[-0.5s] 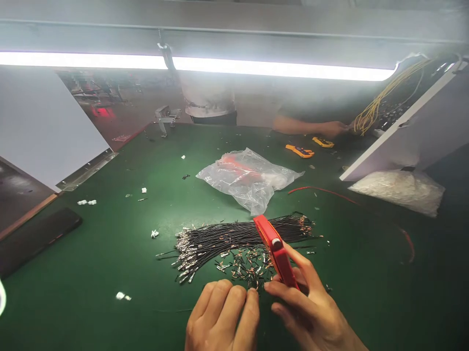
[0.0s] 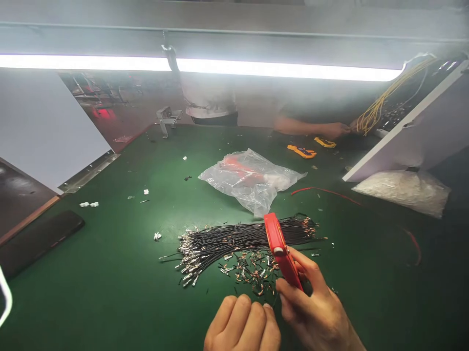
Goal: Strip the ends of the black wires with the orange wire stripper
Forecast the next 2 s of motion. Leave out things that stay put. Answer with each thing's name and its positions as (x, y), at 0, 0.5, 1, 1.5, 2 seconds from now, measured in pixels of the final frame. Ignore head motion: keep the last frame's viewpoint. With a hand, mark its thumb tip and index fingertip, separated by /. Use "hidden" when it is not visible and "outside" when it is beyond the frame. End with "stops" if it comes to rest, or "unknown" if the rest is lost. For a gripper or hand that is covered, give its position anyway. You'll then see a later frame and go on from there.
orange wire stripper: (283, 255) (313, 240) (277, 258) (296, 243) (270, 264)
single black wire: (197, 308) (205, 300) (212, 293) (221, 277) (188, 240)
right hand: (289, 294)/(271, 287) (297, 272)/(287, 264) (283, 293)/(276, 270) (289, 279)/(280, 279) (279, 309)/(265, 274)

